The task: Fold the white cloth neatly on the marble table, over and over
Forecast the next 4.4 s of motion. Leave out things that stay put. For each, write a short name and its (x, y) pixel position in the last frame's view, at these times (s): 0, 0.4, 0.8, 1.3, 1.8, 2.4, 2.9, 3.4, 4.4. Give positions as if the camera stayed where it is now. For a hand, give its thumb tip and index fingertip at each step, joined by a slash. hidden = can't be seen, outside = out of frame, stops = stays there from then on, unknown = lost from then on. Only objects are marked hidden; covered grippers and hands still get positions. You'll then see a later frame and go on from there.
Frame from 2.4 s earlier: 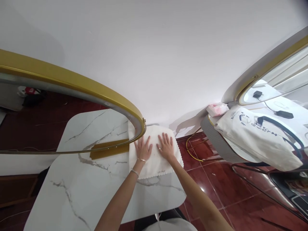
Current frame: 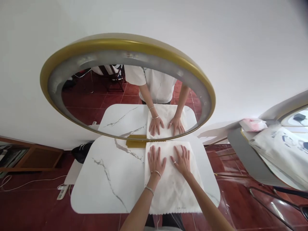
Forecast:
white cloth: (171, 178) (147, 179) (143, 178) (154, 176) (126, 176) (142, 177) (115, 173) (108, 163) (111, 169)
left hand: (163, 158)/(159, 147) (140, 160)/(138, 148) (144, 156)/(146, 146) (156, 186)/(156, 172) (125, 179)/(128, 166) (136, 157)/(136, 148) (114, 153)/(114, 144) (106, 145)/(106, 138) (104, 175)/(108, 164)
right hand: (172, 158)/(175, 147) (148, 158)/(149, 147) (147, 158)/(148, 147) (158, 178)/(160, 167) (132, 178)/(132, 166) (148, 164)/(152, 154) (123, 154)/(124, 144) (114, 143)/(117, 136) (113, 174)/(113, 163)

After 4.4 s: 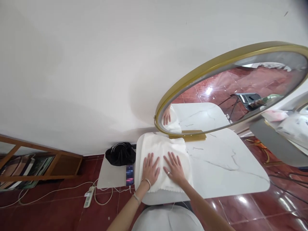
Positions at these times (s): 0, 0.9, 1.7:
white cloth: (163, 162) (172, 174) (286, 127)
left hand: (157, 168)/(160, 157) (152, 154)/(147, 152) (263, 124)/(272, 121)
right hand: (165, 167)/(164, 156) (173, 196)/(170, 177) unknown

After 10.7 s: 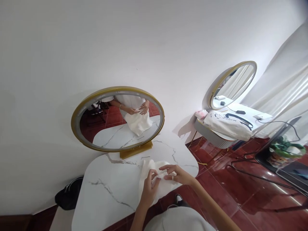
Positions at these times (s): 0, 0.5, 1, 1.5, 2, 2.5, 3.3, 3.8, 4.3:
white cloth: (159, 180) (169, 174) (169, 173) (164, 171) (181, 161) (186, 180) (168, 167) (166, 160) (166, 153)
left hand: (160, 176)/(159, 178) (165, 169)/(166, 169) (171, 169)/(172, 169) (160, 189)/(161, 191) (144, 171)/(143, 174) (148, 172)/(146, 176) (148, 155)/(150, 154) (159, 155)/(156, 148) (156, 147)/(152, 142)
right hand: (165, 178)/(169, 182) (169, 167)/(172, 169) (170, 169)/(171, 167) (180, 151)/(181, 150) (201, 141)/(202, 141) (218, 152)/(215, 145) (177, 156)/(174, 153) (167, 157)/(165, 149) (160, 146)/(158, 140)

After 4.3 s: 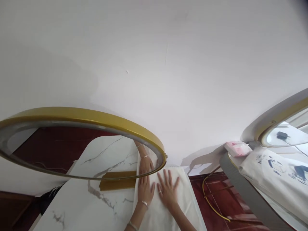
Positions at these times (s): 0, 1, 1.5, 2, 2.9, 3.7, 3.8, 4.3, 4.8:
white cloth: (164, 202) (168, 203) (165, 204) (169, 226) outside outside outside outside outside
left hand: (153, 183)/(150, 172) (164, 187)/(167, 177) (156, 183)/(153, 173) unknown
right hand: (159, 184)/(158, 173) (171, 188)/(171, 176) (171, 183)/(171, 171) outside/(182, 213) outside/(178, 227) (143, 205)/(145, 191) (137, 205)/(137, 191) (119, 201)/(120, 187) outside

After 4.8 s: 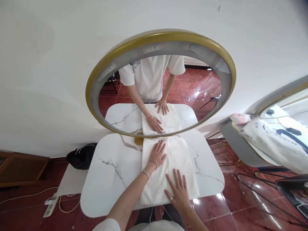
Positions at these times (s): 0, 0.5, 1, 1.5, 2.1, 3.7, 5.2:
white cloth: (168, 171) (138, 176) (142, 173) (130, 174) (115, 160) (118, 178) (186, 75)
left hand: (165, 155)/(165, 144) (137, 160)/(139, 149) (138, 159)/(139, 148) (130, 157)/(130, 146) (114, 144)/(115, 137) (114, 182)/(114, 170) (79, 56)/(97, 47)
right hand: (166, 189)/(166, 175) (127, 211)/(123, 194) (134, 202)/(129, 188) (136, 157)/(137, 147) (122, 143)/(124, 136) (119, 185)/(116, 173) (157, 82)/(161, 83)

